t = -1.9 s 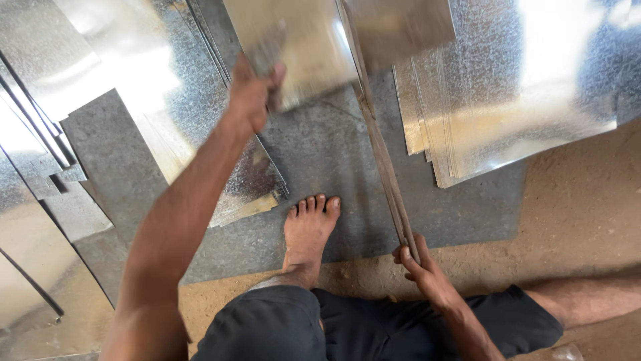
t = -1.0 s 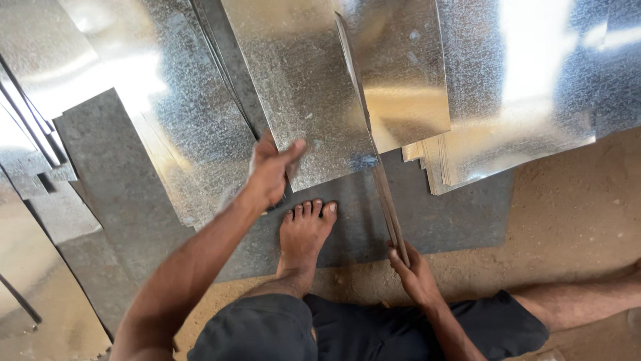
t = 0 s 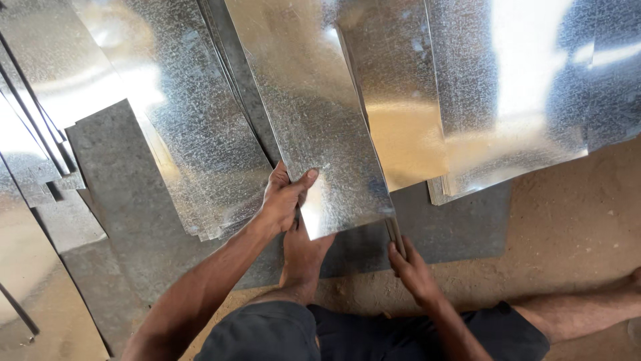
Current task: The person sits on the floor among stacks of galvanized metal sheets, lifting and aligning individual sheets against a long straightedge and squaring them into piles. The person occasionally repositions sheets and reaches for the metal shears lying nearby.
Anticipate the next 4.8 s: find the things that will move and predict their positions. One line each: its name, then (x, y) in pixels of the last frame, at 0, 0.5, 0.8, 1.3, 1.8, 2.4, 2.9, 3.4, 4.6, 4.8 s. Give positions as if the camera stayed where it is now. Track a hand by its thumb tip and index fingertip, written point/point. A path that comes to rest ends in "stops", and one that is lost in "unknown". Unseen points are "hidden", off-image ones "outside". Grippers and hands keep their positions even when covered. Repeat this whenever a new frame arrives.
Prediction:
long rusty metal shears: (369, 135) (363, 112) (364, 113) (355, 90) (349, 51) hidden hidden hidden (344, 99) (344, 99)
galvanized metal sheet: (335, 100) (339, 101) (326, 102) (320, 106) (314, 101) (319, 111) (317, 103) (306, 88) (188, 108) (201, 121)
cut galvanized metal strip: hidden hidden hidden hidden hidden (400, 59) (400, 59) (400, 59) (416, 104) (424, 124)
left hand: (314, 181)/(309, 168) (307, 159)/(302, 154) (310, 162)/(307, 151) (315, 179)/(316, 164) (319, 177)/(316, 158) (324, 182)/(323, 166) (333, 182)/(332, 165) (318, 174)/(315, 156) (153, 79)/(148, 66) (159, 86)/(156, 74)
right hand: (390, 244)/(395, 243) (388, 246)/(390, 238) (387, 236)/(386, 218) (387, 225)/(388, 212) (380, 180)/(384, 158) (376, 153)/(385, 130) (377, 129)/(370, 122) (362, 102)/(363, 106) (412, 155)/(467, 117) (417, 157)/(472, 119)

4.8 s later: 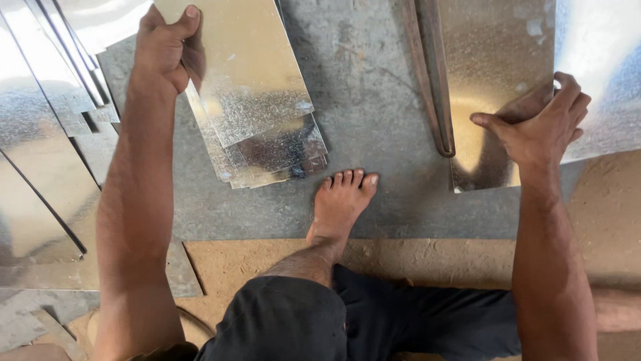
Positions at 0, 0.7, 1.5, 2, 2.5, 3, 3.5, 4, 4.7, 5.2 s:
long rusty metal shears: (426, 50) (424, 45) (423, 40) (431, 81) (430, 97) (433, 98) (418, 98) (434, 73) stops
galvanized metal sheet: (240, 55) (231, 64) (233, 77) (257, 80) stops
cut galvanized metal strip: (498, 80) (519, 83) hidden hidden hidden hidden hidden hidden hidden hidden
galvanized metal sheet: hidden hidden hidden hidden hidden hidden hidden (574, 95) (574, 95) (605, 78)
left hand: (194, 9)/outside (191, 45)/(150, 21) (205, 93)/(195, 86) (263, 148)/(250, 138) (315, 222)/(331, 205) (323, 219)/(332, 203) (323, 218)/(332, 200) (311, 176)/(313, 158) (333, 150)/(335, 135) (340, 145)/(343, 131)
right hand: (478, 121)/(560, 79) (619, 33)/(606, 49) (428, 96)/(439, 81) (441, 147)/(463, 129) (436, 151)/(453, 133) (427, 151)/(451, 130) (412, 169)/(434, 154) (506, 176)/(520, 172) (578, 141)/(629, 155) (639, 146)/(632, 150)

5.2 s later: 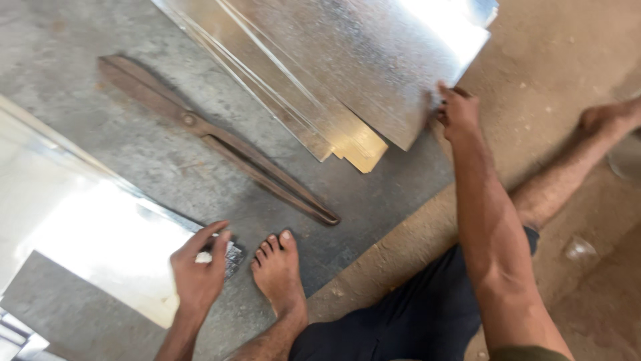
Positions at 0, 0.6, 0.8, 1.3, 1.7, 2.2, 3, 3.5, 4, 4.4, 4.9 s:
long rusty metal shears: (212, 135) (212, 135) (212, 135) (306, 199) (290, 166) (300, 172) (274, 141) (276, 150) (280, 150) (274, 145) (275, 139)
galvanized metal sheet: (386, 55) (303, 80) (256, 86) (263, 116) (198, 103) (181, 74) (202, 82) (196, 112) (199, 107) (198, 82) (188, 71)
left hand: (226, 234)/(222, 222) (289, 183)/(291, 181) (244, 178)/(249, 177) (232, 198)/(228, 188) (157, 139)/(150, 131) (147, 123)/(131, 113) (163, 131)/(147, 122) (159, 135)/(145, 122) (155, 135)/(148, 125) (154, 127)/(150, 124) (154, 123)/(144, 115)
right hand: (441, 79)/(444, 82) (379, 169)/(372, 178) (340, 168)/(334, 172) (315, 210)/(321, 184) (362, 237)/(365, 231) (373, 253)/(372, 250) (363, 224)/(358, 227) (358, 233)/(356, 231) (361, 232)/(367, 227) (359, 231)/(365, 235) (360, 215)/(364, 213)

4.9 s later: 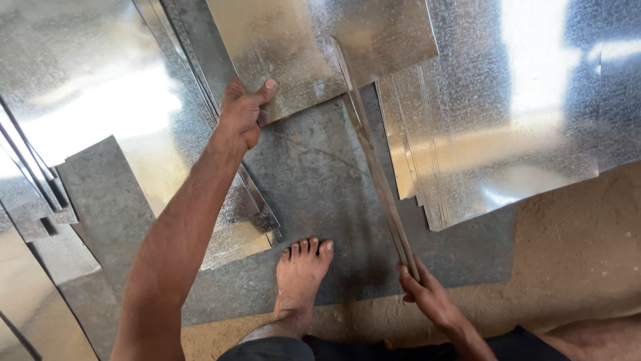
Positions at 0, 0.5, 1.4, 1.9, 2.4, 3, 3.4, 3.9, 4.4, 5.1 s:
long rusty metal shears: (371, 155) (361, 118) (380, 170) (385, 171) (384, 181) (375, 159) (370, 124) (366, 134) (356, 97) (336, 49)
galvanized metal sheet: (325, 45) (315, 24) (340, 45) (345, 62) (341, 83) (338, 100) (333, 114) (328, 118) (318, 119) (312, 119)
left hand: (274, 81)/(269, 68) (271, 79)/(261, 76) (302, 128)/(297, 112) (311, 149)/(300, 142) (318, 176)/(311, 165) (303, 158)/(298, 150) (314, 183)/(306, 167) (319, 202)/(315, 189) (318, 213)/(316, 191) (321, 223)/(320, 200)
right hand: (402, 264)/(403, 261) (393, 240)/(394, 236) (396, 276)/(395, 273) (404, 272)/(405, 263) (397, 270)/(399, 276) (394, 270)/(397, 269) (400, 265)/(404, 259) (392, 264)/(392, 253) (381, 243)/(390, 219) (370, 203)/(376, 177)

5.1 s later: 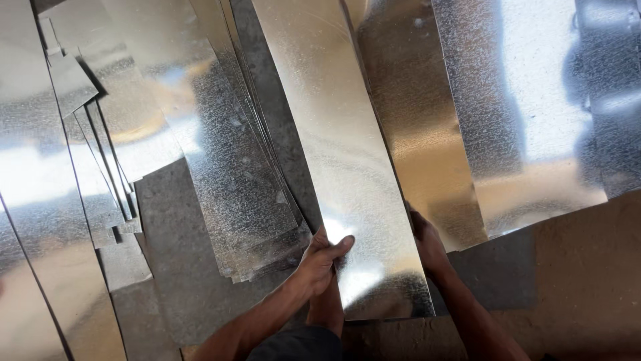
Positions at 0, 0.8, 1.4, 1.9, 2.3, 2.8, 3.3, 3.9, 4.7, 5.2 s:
long rusty metal shears: (369, 95) hidden hidden (354, 96) (354, 96) (354, 96) (354, 96) (354, 96) (402, 215) (397, 193)
galvanized metal sheet: (346, 150) (349, 152) (339, 145) (222, 131) (244, 134) stops
cut galvanized metal strip: (421, 120) (421, 120) (421, 120) (409, 102) (427, 117) (562, 98) outside outside hidden hidden
galvanized metal sheet: hidden hidden hidden (492, 94) (492, 94) (492, 94) (615, 94) (430, 81) (371, 70) (366, 95)
left hand: (351, 241)/(350, 221) (357, 242)/(356, 223) (353, 233)/(346, 208) (232, 189)/(222, 177) (249, 209)/(220, 184) (211, 204)/(203, 196) (300, 180)/(300, 176) (346, 161)/(348, 153) (324, 88)/(319, 76) (320, 125)/(313, 106)
right hand: (395, 225)/(400, 203) (392, 186)/(399, 182) (380, 144)/(383, 145) (426, 189)/(464, 162) (481, 163)/(482, 177) (494, 192)/(546, 203) (571, 229)/(573, 225) (425, 219)/(423, 214) (425, 318)/(430, 316) (414, 302)/(407, 297)

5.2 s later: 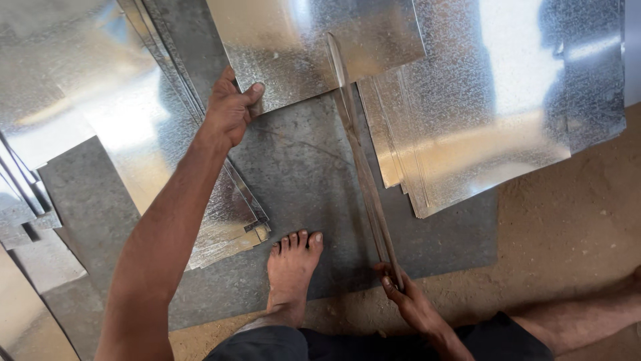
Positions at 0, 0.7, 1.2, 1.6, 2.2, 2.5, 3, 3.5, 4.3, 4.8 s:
long rusty metal shears: (361, 165) (358, 161) (358, 162) (358, 166) (363, 170) (364, 173) (362, 162) (360, 168) (355, 152) (345, 118)
galvanized metal sheet: (316, 45) (318, 45) (313, 36) (311, 56) (312, 62) (318, 81) (316, 94) (317, 98) (313, 112) (311, 111)
left hand: (264, 87)/(255, 63) (263, 84)/(256, 65) (268, 80)/(255, 59) (284, 132)/(269, 113) (285, 134)/(268, 116) (294, 169)/(282, 156) (302, 190)/(291, 169) (291, 169)/(283, 159) (308, 201)/(298, 179) (311, 216)/(302, 190)
right hand: (384, 279)/(378, 272) (383, 276)/(386, 270) (381, 271)/(388, 282) (388, 273)/(385, 270) (393, 273)/(396, 268) (387, 277)/(395, 266) (390, 276)/(393, 268) (386, 277)/(390, 275) (391, 268)/(393, 260) (382, 233)/(388, 208)

